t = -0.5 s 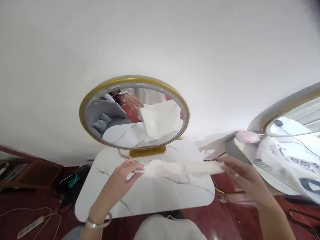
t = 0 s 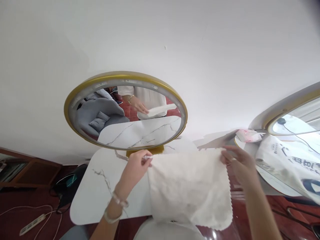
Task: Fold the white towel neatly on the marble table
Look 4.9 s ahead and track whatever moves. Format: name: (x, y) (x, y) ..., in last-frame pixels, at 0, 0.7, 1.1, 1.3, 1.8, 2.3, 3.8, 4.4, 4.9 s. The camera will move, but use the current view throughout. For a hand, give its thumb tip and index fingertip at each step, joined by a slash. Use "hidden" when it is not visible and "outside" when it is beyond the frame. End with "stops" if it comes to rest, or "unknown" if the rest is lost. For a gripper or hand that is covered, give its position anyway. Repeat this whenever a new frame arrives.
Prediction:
white towel: (190, 188) (179, 173) (177, 165) (177, 163) (186, 164) (187, 180) (183, 181) (184, 180) (171, 179)
left hand: (152, 156)/(152, 159) (169, 153)/(164, 146) (167, 145)/(164, 147) unknown
right hand: (221, 150)/(222, 147) (177, 157)/(176, 150) (175, 150)/(174, 143) (170, 147)/(169, 143) (183, 145)/(182, 138) (190, 171)/(189, 161) (187, 188)/(190, 176) (193, 169)/(194, 164) (173, 165)/(174, 155)

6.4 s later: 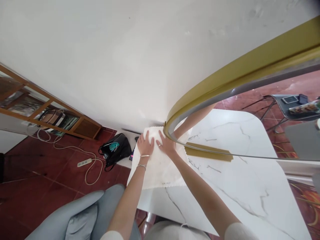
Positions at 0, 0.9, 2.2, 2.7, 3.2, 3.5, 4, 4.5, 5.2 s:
white towel: (158, 159) (160, 166) (218, 190) (185, 177) (174, 187) (220, 202) (258, 210) (209, 199) (252, 195)
left hand: (152, 138)/(148, 132) (157, 143)/(152, 135) (208, 172)/(206, 158) (177, 160)/(174, 150) (162, 184)/(156, 171) (205, 188)/(202, 174) (256, 217)/(254, 197) (196, 191)/(198, 180) (246, 190)/(245, 177)
right hand: (157, 140)/(160, 132) (165, 160)/(165, 149) (219, 177)/(225, 166) (183, 169)/(185, 156) (172, 223)/(169, 197) (216, 221)/(215, 200) (255, 208)/(260, 195) (210, 194)/(207, 181) (258, 184)/(261, 173)

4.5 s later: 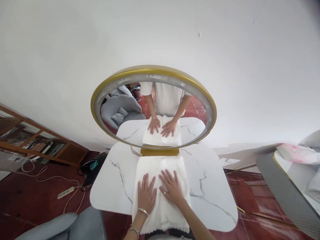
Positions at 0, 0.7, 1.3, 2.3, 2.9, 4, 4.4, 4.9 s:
white towel: (161, 192) (196, 182) (191, 170) (202, 199) (205, 205) (217, 196) (205, 163) (179, 117)
left hand: (153, 188)/(154, 177) (192, 180)/(190, 168) (185, 153)/(183, 146) (189, 168)/(187, 159) (193, 180)/(195, 179) (180, 160)/(175, 163) (164, 145)/(160, 150) (182, 110)/(185, 100)
right hand: (161, 187)/(158, 176) (200, 172)/(202, 162) (194, 154)/(194, 147) (213, 196)/(218, 185) (209, 180)/(207, 173) (255, 179)/(261, 184) (250, 158)/(243, 157) (198, 127)/(226, 118)

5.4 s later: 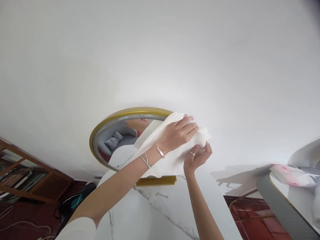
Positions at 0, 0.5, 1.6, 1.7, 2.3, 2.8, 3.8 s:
white towel: (168, 147) (149, 136) (168, 176) (168, 175) (176, 127) (160, 185) (141, 127)
left hand: (191, 129)/(196, 129) (137, 105)/(142, 101) (157, 173)/(166, 172) (160, 173)/(167, 170) (156, 125)/(162, 119) (147, 186)/(148, 187) (119, 129)/(123, 123)
right hand: (198, 147)/(206, 141) (154, 110)/(152, 105) (171, 174)/(176, 174) (173, 174)/(176, 172) (179, 129)/(182, 127) (164, 178)/(165, 179) (151, 122)/(141, 110)

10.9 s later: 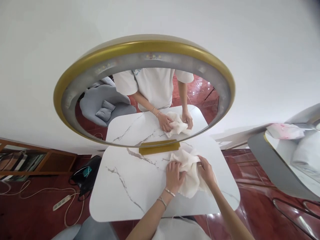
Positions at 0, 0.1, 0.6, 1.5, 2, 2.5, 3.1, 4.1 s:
white towel: (190, 172) (192, 176) (196, 178) (214, 201) outside (202, 187) (201, 181) (195, 163)
left hand: (183, 170)/(181, 163) (179, 167)/(177, 161) (173, 162)/(175, 159) (172, 182)/(170, 181) (171, 227)/(159, 227) (185, 164)/(184, 155) (174, 155)/(176, 153) (191, 140)/(188, 135)
right hand: (199, 164)/(194, 157) (203, 167)/(199, 162) (200, 157)/(197, 155) (259, 181)/(250, 179) outside (209, 163)/(208, 155) (203, 163)/(201, 153) (191, 144)/(188, 136)

